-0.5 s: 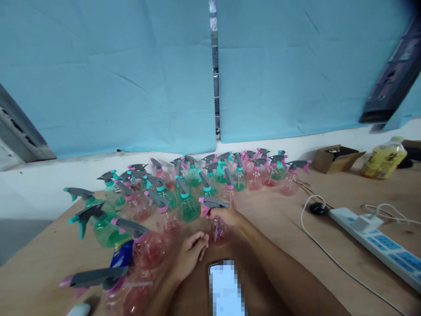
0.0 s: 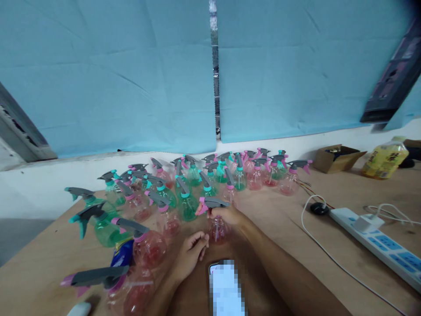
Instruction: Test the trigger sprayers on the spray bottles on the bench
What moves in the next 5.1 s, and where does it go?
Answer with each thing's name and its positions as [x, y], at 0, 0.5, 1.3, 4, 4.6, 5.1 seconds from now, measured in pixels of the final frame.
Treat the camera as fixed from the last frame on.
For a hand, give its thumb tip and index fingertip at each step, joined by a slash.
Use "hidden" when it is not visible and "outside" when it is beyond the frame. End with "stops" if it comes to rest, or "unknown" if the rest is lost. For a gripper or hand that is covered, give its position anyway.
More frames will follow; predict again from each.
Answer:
pink spray bottle with grey trigger head: [218, 225] [218, 225] [217, 225] [252, 203] stops
pink spray bottle with grey trigger head: [132, 291] [132, 291] [132, 291] [207, 219] [215, 225] [218, 227]
left hand: [208, 235]/[207, 249] [208, 235]/[207, 249] [208, 234]/[207, 248] [196, 226]/[199, 227] [198, 227]/[199, 236] [200, 228]/[202, 236]
right hand: [212, 216]/[204, 215] [212, 216]/[203, 215] [210, 214]/[200, 212] [216, 191]/[217, 188] [209, 215]/[208, 212] [213, 219]/[204, 217]

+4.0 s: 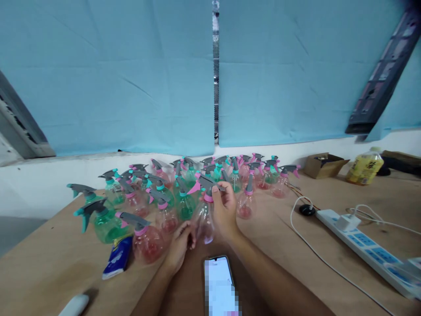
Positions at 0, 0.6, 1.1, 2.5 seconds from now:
pink spray bottle with grey trigger head: [205, 215] [211, 222] [214, 223] [215, 222]
left hand: [193, 223]/[196, 225] [196, 223]/[196, 232] [198, 224]/[199, 233] [198, 231]/[201, 235]
right hand: [214, 188]/[215, 186] [206, 212]/[205, 209] [210, 215]/[202, 214] [210, 215]/[202, 214]

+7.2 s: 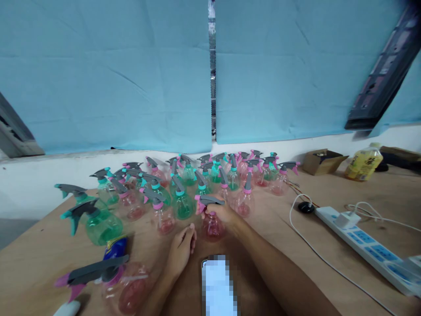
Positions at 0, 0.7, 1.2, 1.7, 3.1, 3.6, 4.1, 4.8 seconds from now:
pink spray bottle with grey trigger head: [212, 222] [212, 221] [211, 222] [212, 222] [153, 226] [142, 245] stops
left hand: [194, 225]/[195, 242] [199, 229]/[199, 244] [200, 230]/[200, 245] [201, 231]/[201, 246] [203, 242]/[207, 240] unknown
right hand: [208, 212]/[199, 212] [209, 212]/[197, 210] [208, 212]/[198, 211] [208, 212]/[198, 211] [159, 210]/[158, 205] [128, 233]/[131, 229] [152, 206]/[151, 196] [164, 204]/[166, 205]

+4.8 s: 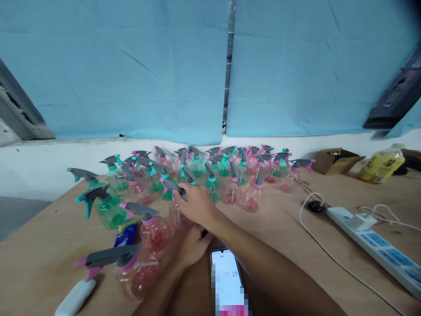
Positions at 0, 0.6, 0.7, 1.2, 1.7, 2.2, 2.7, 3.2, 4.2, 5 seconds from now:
pink spray bottle with grey trigger head: [178, 207] [222, 207] [224, 208] [221, 213] [221, 214] [220, 215] [219, 215] [218, 214] [216, 213] [167, 205]
left hand: [212, 232]/[218, 230] [212, 233]/[204, 242] [211, 233]/[203, 242] [213, 230]/[204, 241] [215, 231]/[206, 242] [215, 230]/[206, 242] [216, 228]/[207, 242] [215, 227]/[208, 242] [217, 228]/[217, 243] [209, 235]/[214, 234]
right hand: [175, 193]/[177, 194] [216, 185]/[214, 182] [217, 188]/[215, 184] [213, 201]/[206, 195] [217, 205]/[208, 207] [216, 205]/[210, 207] [215, 204]/[210, 206] [214, 205]/[206, 205] [217, 196]/[213, 197] [165, 191]/[164, 190]

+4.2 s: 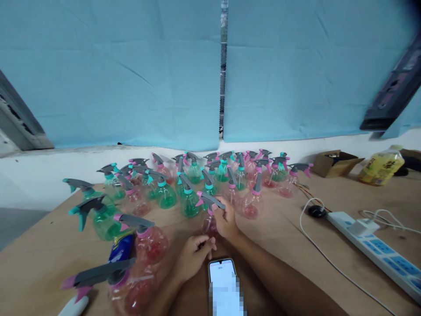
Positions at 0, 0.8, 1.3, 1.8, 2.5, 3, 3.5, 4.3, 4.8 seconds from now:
pink spray bottle with grey trigger head: [213, 222] [163, 216] stops
green spray bottle with grey trigger head: [190, 201] [190, 201] [190, 201] [186, 203] [197, 214] [208, 221] [212, 225] stops
left hand: [215, 239]/[215, 254] [207, 246]/[212, 244] [208, 247]/[215, 243] [213, 239]/[215, 255] [210, 247]/[201, 262] [210, 245]/[201, 261] [209, 245]/[201, 260] [211, 244]/[205, 262] [214, 239]/[210, 260]
right hand: [214, 205]/[210, 206] [160, 201]/[159, 201] [160, 207]/[162, 204] [184, 185]/[186, 176] [196, 197]/[199, 202] [204, 209]/[198, 197] [206, 216]/[196, 213] [207, 214]/[196, 210] [207, 214]/[195, 210]

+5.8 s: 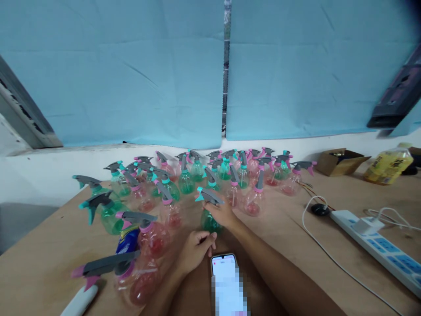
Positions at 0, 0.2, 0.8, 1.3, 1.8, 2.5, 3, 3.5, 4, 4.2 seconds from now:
green spray bottle with grey trigger head: [212, 217] [210, 213] [196, 203] [192, 202] stops
green spray bottle with grey trigger head: [212, 187] [212, 187] [212, 187] [212, 187] [213, 193] [213, 194] [219, 206] [222, 219] stops
left hand: [216, 233]/[215, 250] [212, 228]/[216, 240] [207, 224]/[207, 219] [204, 225]/[200, 211] [205, 222]/[200, 212] [206, 223]/[202, 214] [207, 224]/[204, 215] [211, 228]/[211, 235] [207, 235]/[210, 239] [207, 233]/[210, 239]
right hand: [205, 205]/[200, 194] [208, 209]/[208, 191] [198, 214]/[200, 191] [200, 211]/[195, 194] [214, 192]/[210, 181] [215, 189]/[211, 179] [215, 190]/[222, 179] [213, 209]/[202, 207] [212, 209]/[200, 209] [211, 210]/[201, 212]

